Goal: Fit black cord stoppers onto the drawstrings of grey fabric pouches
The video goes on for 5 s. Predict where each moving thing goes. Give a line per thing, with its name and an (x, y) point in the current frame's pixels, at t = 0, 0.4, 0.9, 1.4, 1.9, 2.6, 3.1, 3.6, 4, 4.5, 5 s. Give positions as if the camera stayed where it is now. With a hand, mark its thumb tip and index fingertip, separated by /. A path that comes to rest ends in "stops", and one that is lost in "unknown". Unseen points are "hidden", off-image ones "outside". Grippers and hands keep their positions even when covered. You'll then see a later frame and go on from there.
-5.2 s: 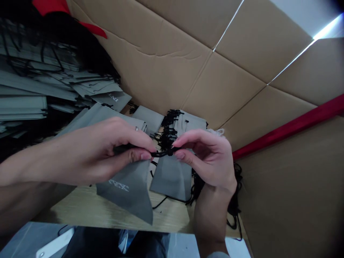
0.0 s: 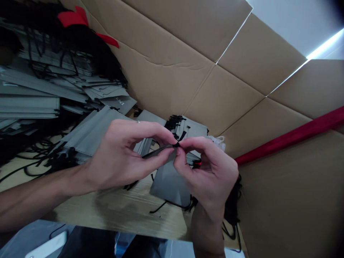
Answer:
grey fabric pouch with black drawstring: (156, 153) (153, 158) (142, 187) (159, 175) (159, 171) (160, 179) (165, 175) (155, 215) (147, 221) (156, 185) (152, 195)
left hand: (173, 149)/(176, 147) (169, 149)/(170, 151) (164, 158)/(169, 160) (165, 159)/(169, 165) (171, 158)/(168, 163) (169, 157)/(171, 163) (172, 159)/(172, 163) (166, 168)/(170, 170) (166, 165)/(169, 167) (169, 157)/(170, 160) (167, 160)/(168, 164)
right hand: (180, 149)/(177, 148) (180, 150)/(173, 154) (174, 161)/(172, 158) (177, 159)/(171, 160) (178, 159)/(172, 161) (180, 160)/(175, 161) (181, 158)/(175, 159) (178, 170)/(175, 170) (175, 169)/(175, 167) (179, 159)/(174, 161) (177, 167)/(175, 162)

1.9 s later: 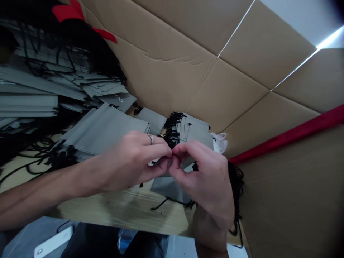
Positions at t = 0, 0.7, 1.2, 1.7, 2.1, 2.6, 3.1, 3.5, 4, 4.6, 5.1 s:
grey fabric pouch with black drawstring: (159, 168) (160, 177) (165, 172) (155, 213) (146, 219) (156, 183) (152, 193) (153, 210) (166, 172) (158, 182) (159, 171)
left hand: (171, 155)/(168, 161) (169, 154)/(171, 160) (172, 156)/(171, 160) (165, 165)/(170, 167) (166, 162)/(169, 165) (169, 154)/(170, 157) (167, 157)/(168, 162) (167, 155)/(171, 158) (170, 150)/(169, 155) (174, 151)/(176, 154) (173, 152)/(172, 154)
right hand: (178, 156)/(172, 158) (180, 157)/(175, 158) (181, 155)/(175, 156) (178, 167)/(175, 167) (175, 167)/(175, 164) (179, 156)/(174, 158) (177, 164)/(174, 159) (175, 162)/(174, 156) (178, 151)/(173, 152) (180, 154)/(178, 152) (182, 151)/(175, 154)

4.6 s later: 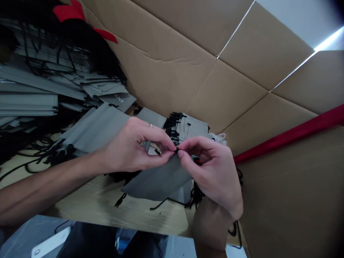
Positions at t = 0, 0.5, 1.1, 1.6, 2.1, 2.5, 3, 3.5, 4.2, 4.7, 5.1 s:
grey fabric pouch with black drawstring: (157, 181) (159, 171) (155, 182) (166, 169) (162, 181) (159, 168) (160, 172) (163, 179) (168, 163) (165, 176) (160, 174)
left hand: (173, 151)/(175, 153) (173, 152)/(172, 153) (172, 149)/(174, 152) (167, 154)/(172, 158) (174, 148)/(170, 152) (166, 148)/(169, 150) (168, 146)/(168, 153) (168, 148)/(165, 153) (167, 156)/(171, 153) (170, 155)/(171, 155) (167, 154)/(171, 153)
right hand: (180, 153)/(177, 151) (181, 150)/(174, 153) (180, 152)/(177, 151) (182, 148)/(175, 152) (180, 149)/(178, 148) (177, 148)/(173, 149) (177, 147)/(173, 147) (177, 151)/(175, 150) (182, 148)/(176, 156) (180, 152)/(173, 158) (184, 149)/(176, 159)

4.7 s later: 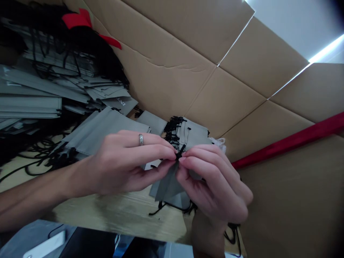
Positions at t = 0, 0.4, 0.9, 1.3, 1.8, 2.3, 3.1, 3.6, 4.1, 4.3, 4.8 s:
grey fabric pouch with black drawstring: (168, 183) (162, 180) (170, 174) (170, 169) (168, 162) (164, 173) (159, 173) (168, 162) (170, 159) (171, 157) (166, 178)
right hand: (182, 159)/(176, 166) (185, 156)/(179, 166) (184, 154)/(175, 161) (181, 160)/(176, 164) (185, 146)/(177, 153) (178, 147)/(176, 146) (179, 150)/(178, 149) (184, 146)/(180, 149) (183, 146)/(181, 153) (183, 148)/(181, 153) (178, 161)/(184, 150)

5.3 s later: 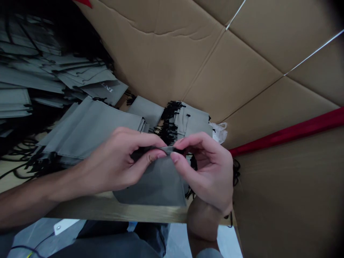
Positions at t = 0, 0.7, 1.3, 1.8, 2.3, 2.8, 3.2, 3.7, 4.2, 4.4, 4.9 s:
grey fabric pouch with black drawstring: (153, 183) (145, 187) (138, 184) (133, 189) (130, 194) (128, 188) (126, 187) (122, 188) (145, 181) (148, 182) (140, 185)
left hand: (164, 150)/(167, 158) (161, 156)/(162, 166) (156, 147)/(158, 157) (153, 148)/(153, 160) (155, 154)/(153, 166) (151, 147)/(154, 157) (149, 145)/(153, 156) (149, 143)/(147, 153) (162, 151)/(164, 144) (162, 154)/(163, 148) (156, 150)/(156, 148)
right hand: (171, 155)/(176, 152) (164, 170)/(175, 162) (172, 156)/(178, 149) (176, 152)/(180, 149) (161, 168)/(171, 157) (172, 157)/(165, 149) (178, 147)/(167, 145) (181, 146)/(173, 139) (167, 147)/(170, 162) (160, 149)/(168, 165) (163, 144)/(161, 157)

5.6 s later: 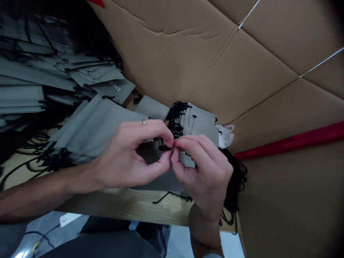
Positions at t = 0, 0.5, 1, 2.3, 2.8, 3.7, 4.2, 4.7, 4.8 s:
grey fabric pouch with black drawstring: (156, 176) (154, 178) (152, 181) (152, 150) (149, 149) (165, 183) (140, 207) (134, 199) (134, 199)
left hand: (171, 152)/(170, 150) (169, 150)/(169, 149) (165, 152)/(166, 151) (173, 145)/(171, 145) (168, 148)/(167, 145) (183, 157)/(164, 164) (177, 158)/(158, 172) (170, 153)/(149, 166) (169, 152)/(153, 166)
right hand: (179, 146)/(170, 151) (179, 144)/(170, 149) (179, 146)/(171, 150) (176, 140)/(173, 146) (175, 139)/(172, 147) (185, 154)/(191, 137) (175, 164)/(183, 160) (186, 156)/(179, 140) (188, 154)/(177, 140)

